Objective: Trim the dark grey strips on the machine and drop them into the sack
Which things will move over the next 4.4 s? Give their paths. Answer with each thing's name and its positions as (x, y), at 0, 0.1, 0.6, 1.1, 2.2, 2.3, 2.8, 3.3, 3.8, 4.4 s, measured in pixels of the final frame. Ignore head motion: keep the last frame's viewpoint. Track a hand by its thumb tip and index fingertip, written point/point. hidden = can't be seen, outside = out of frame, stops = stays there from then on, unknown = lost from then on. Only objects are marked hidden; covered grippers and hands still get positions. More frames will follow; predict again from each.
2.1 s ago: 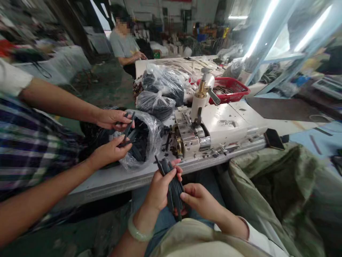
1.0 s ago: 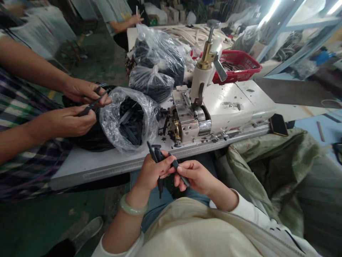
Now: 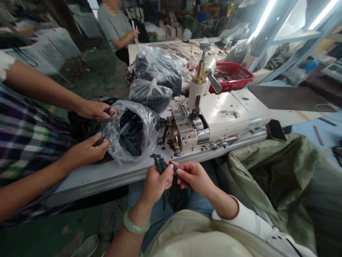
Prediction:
bundle of dark grey strips: (161, 175) (161, 172) (159, 171) (156, 174) (160, 176) (157, 176) (150, 170) (149, 170) (150, 170) (144, 170)
dark grey strip: (176, 169) (184, 148) (194, 129) hidden hidden hidden hidden hidden hidden hidden
dark grey strip: hidden hidden hidden hidden (169, 168) (169, 168) (171, 178) (170, 175) (171, 178) (167, 176)
left hand: (173, 164)/(175, 163) (174, 161)/(175, 160) (170, 160)/(172, 159) (166, 160)/(169, 160) (169, 166)/(173, 164) (164, 163)/(167, 162) (165, 163)/(161, 166) (164, 164)/(162, 166) (164, 163)/(158, 175) (159, 162)/(157, 169)
right hand: (177, 169)/(176, 174) (186, 150)/(186, 156) (195, 128)/(194, 136) (270, 154)/(264, 155) (172, 178)/(173, 190) (173, 177)/(170, 187) (176, 180)/(166, 190) (171, 177)/(170, 183) (174, 175)/(168, 182) (166, 174)/(159, 179)

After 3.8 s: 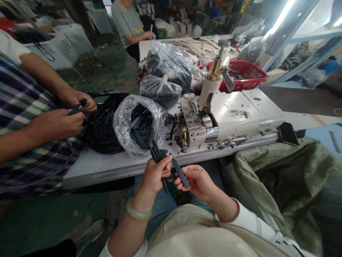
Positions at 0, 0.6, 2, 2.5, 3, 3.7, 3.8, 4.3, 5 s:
bundle of dark grey strips: (160, 163) (155, 162) hidden hidden hidden (146, 152) (146, 152) (145, 154) (164, 151)
dark grey strip: (180, 172) (175, 169) (132, 146) (129, 146) (149, 147) (202, 126) (203, 125) (208, 127) hidden
right hand: (182, 169)/(177, 175) (175, 167)/(167, 172) (136, 146)/(128, 151) (131, 147)/(133, 150) (150, 138)/(149, 139) (204, 128)/(206, 136) (205, 127)/(205, 135) (214, 126)/(213, 134) (194, 187)/(191, 168)

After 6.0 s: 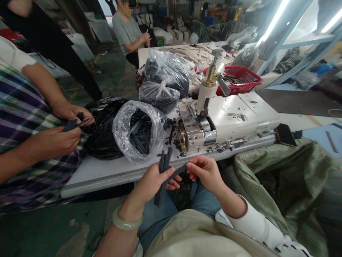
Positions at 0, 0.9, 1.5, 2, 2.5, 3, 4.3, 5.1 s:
bundle of dark grey strips: (162, 173) (169, 166) (167, 157) (165, 161) (177, 165) (171, 171) (167, 159) (176, 163)
dark grey strip: (179, 171) (183, 167) (202, 130) (224, 132) hidden hidden hidden hidden
dark grey strip: hidden hidden hidden hidden (183, 172) (184, 170) (202, 131) hidden
left hand: (174, 167)/(173, 170) (183, 162)/(178, 172) (179, 155)/(179, 162) (175, 154)/(177, 160) (186, 160)/(189, 154) (182, 164)/(183, 164) (158, 139)/(154, 147) (184, 158)/(188, 152)
right hand: (189, 164)/(189, 167) (185, 167)/(181, 175) (203, 131)/(202, 140) (226, 133)/(220, 139) (248, 171)/(247, 167) (194, 162)/(190, 160) (204, 132)/(202, 140) (279, 179)/(274, 185)

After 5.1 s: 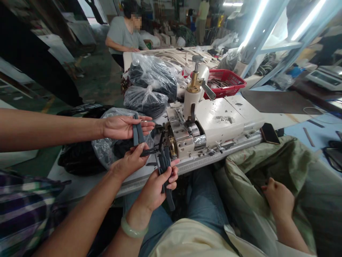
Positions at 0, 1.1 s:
right hand: (269, 178)/(265, 184) (195, 167)/(186, 166)

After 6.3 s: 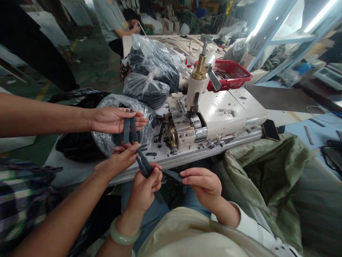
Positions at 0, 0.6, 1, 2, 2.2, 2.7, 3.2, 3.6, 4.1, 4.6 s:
bundle of dark grey strips: (148, 173) (150, 168) (152, 162) (156, 171) (164, 174) (159, 189) (158, 187) (156, 179) (157, 183) (159, 175)
dark grey strip: (173, 175) (173, 174) (192, 130) (267, 155) hidden hidden hidden hidden hidden hidden
dark grey strip: hidden hidden hidden hidden hidden (171, 172) (175, 168) (178, 163) (176, 166) (193, 132)
left hand: (146, 159)/(143, 160) (124, 151)/(121, 139) (162, 156)/(166, 157) (163, 161)/(170, 157) (174, 167)/(182, 163) (169, 175)/(175, 181) (170, 175)/(178, 178) (175, 177)/(169, 183) (170, 173)/(174, 178) (171, 173)/(173, 181)
right hand: (188, 181)/(183, 181) (178, 188)/(170, 172) (195, 135)/(195, 144) (258, 158)/(255, 163) (249, 163)/(250, 162) (177, 162)/(170, 167) (179, 157)/(174, 159) (179, 163)/(174, 160) (179, 161)/(174, 159) (191, 136)/(187, 143)

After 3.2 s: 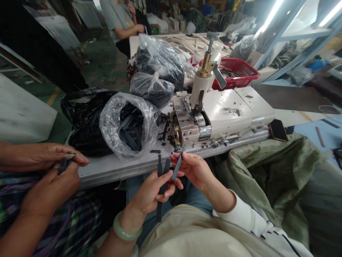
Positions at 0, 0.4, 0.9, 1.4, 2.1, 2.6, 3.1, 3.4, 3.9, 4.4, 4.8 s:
bundle of dark grey strips: (162, 182) (160, 175) (161, 178) (162, 171) (160, 172) (162, 177) (169, 188) (153, 181) (144, 177) (141, 177) (144, 175)
dark grey strip: (178, 164) (181, 160) (180, 162) (197, 130) (198, 126) hidden hidden hidden hidden hidden hidden
dark grey strip: hidden hidden hidden hidden hidden hidden (180, 169) (181, 161) (168, 176) (168, 179) (169, 177)
left hand: (173, 171)/(181, 175) (179, 173)/(172, 179) (173, 169)/(177, 174) (174, 169)/(176, 178) (170, 166)/(171, 176) (170, 166)/(178, 162) (181, 179)/(186, 180) (166, 173)/(171, 170) (157, 166)/(162, 165) (155, 166)/(159, 166) (158, 166)/(160, 165)
right hand: (183, 154)/(177, 156) (183, 160)/(178, 156) (182, 157)/(177, 156) (195, 133)/(191, 141) (199, 123)/(199, 129) (278, 159)/(268, 158) (182, 158)/(181, 167) (195, 150)/(191, 154) (180, 184)/(172, 180) (179, 177)/(168, 176) (178, 162)/(160, 178)

